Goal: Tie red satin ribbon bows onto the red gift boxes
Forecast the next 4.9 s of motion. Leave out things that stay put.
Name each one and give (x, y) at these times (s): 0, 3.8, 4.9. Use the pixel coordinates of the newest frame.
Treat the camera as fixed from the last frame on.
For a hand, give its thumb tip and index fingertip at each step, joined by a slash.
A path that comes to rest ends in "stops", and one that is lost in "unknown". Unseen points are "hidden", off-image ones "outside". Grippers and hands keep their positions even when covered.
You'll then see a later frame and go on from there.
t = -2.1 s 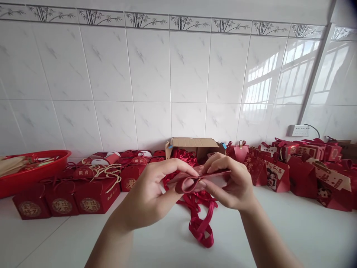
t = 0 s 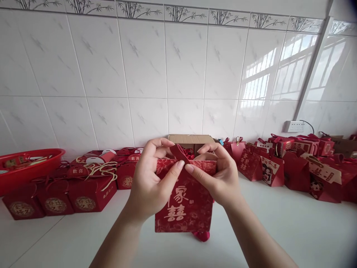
red floral gift bag with gold characters: (185, 194) (259, 175) (259, 175)
left hand: (183, 161)/(175, 147) (148, 147)/(142, 140) (141, 180)/(115, 172)
right hand: (188, 168)/(199, 155) (220, 175)/(219, 172) (217, 176)/(218, 172)

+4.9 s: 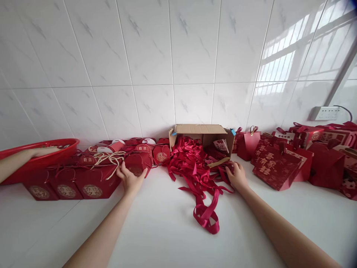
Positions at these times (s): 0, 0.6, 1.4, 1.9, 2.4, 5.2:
red gift box with red rope handle: (138, 163) (200, 187) stops
red gift box with gold cord handle: (98, 182) (98, 182) (107, 187) (113, 191) (141, 186) (150, 178)
red gift box with gold emblem: (67, 184) (67, 184) (80, 191) (86, 194) (110, 189) (122, 182)
red gift box with gold emblem: (41, 185) (41, 185) (41, 185) (41, 185) (41, 185) (68, 191)
left hand: (148, 168)/(123, 161) (172, 189)/(176, 171) unknown

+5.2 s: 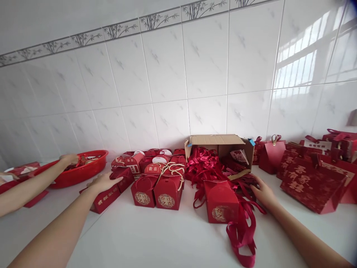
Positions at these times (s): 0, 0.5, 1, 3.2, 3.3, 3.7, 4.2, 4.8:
red gift box with red rope handle: (221, 202) (221, 202) (221, 202) hidden hidden (208, 227) (207, 228) (204, 222)
red gift box with gold emblem: (102, 196) (114, 193) (133, 188) stops
red satin ribbon: hidden hidden hidden (288, 232) (282, 237) (267, 242) (266, 242) (261, 230)
right hand: (251, 184)/(247, 174) (251, 183)/(247, 174) (250, 179)/(248, 173) (252, 181)/(252, 184) (240, 194)/(242, 196) (227, 201)/(233, 196) (221, 203)/(230, 200) (221, 198)/(214, 190)

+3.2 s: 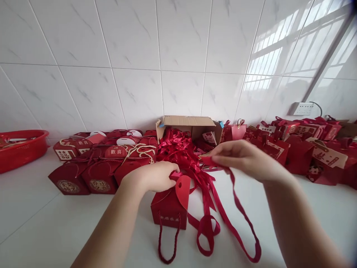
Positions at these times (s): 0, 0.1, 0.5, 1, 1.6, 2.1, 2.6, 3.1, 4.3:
red gift box with red rope handle: hidden hidden (172, 206) (172, 207) (167, 203) (174, 206) (169, 206) (169, 207) (186, 202)
red satin ribbon: (237, 203) (231, 207) (220, 211) (219, 211) (216, 203) (217, 203) (216, 203) (209, 191) (203, 195)
right hand: (214, 161)/(214, 163) (203, 173)/(205, 175) (191, 181)/(197, 176) (185, 183)/(194, 180) (184, 179)/(178, 172) (188, 172)/(181, 175) (187, 179)/(176, 181) (187, 164)/(187, 172) (186, 185)/(198, 190)

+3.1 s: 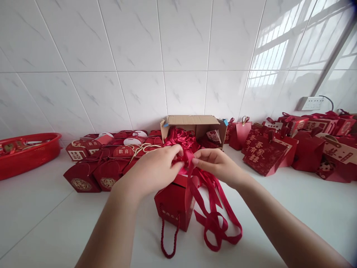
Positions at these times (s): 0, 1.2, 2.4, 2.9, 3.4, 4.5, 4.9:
red gift box with red rope handle: (175, 203) (191, 199) (176, 232) stops
red satin ribbon: (215, 186) (209, 191) (203, 181) (178, 212) (170, 213) (170, 226) (167, 225)
left hand: (181, 166)/(179, 167) (181, 178)/(180, 177) (174, 155)/(182, 148) (157, 214)/(153, 225) (108, 234)/(109, 237) (134, 233)/(138, 227) (106, 234)/(106, 238)
right hand: (193, 161)/(192, 168) (192, 181)/(204, 187) (207, 174)/(212, 175) (198, 234)/(208, 225) (212, 205)/(224, 215) (208, 208)/(209, 210) (218, 200)/(221, 201)

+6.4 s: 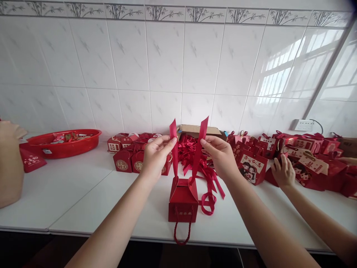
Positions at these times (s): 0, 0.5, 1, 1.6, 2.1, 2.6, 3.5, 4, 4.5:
red satin ribbon: (184, 179) (184, 178) (186, 161) (185, 163) (188, 168) (187, 189) (188, 190) (188, 190) (193, 186)
left hand: (178, 139)/(176, 139) (177, 137)/(176, 137) (190, 145)/(183, 140) (184, 149)/(184, 144) (161, 156)/(161, 144) (159, 186)/(160, 186) (181, 190)/(169, 194) (180, 191)/(167, 192) (193, 189)/(188, 182)
right hand: (202, 142)/(201, 140) (201, 143)/(201, 141) (193, 148)/(191, 149) (198, 154)/(187, 159) (220, 163)/(219, 169) (222, 185)/(219, 182) (195, 188)/(205, 199) (199, 186)/(208, 195) (207, 176)/(207, 185)

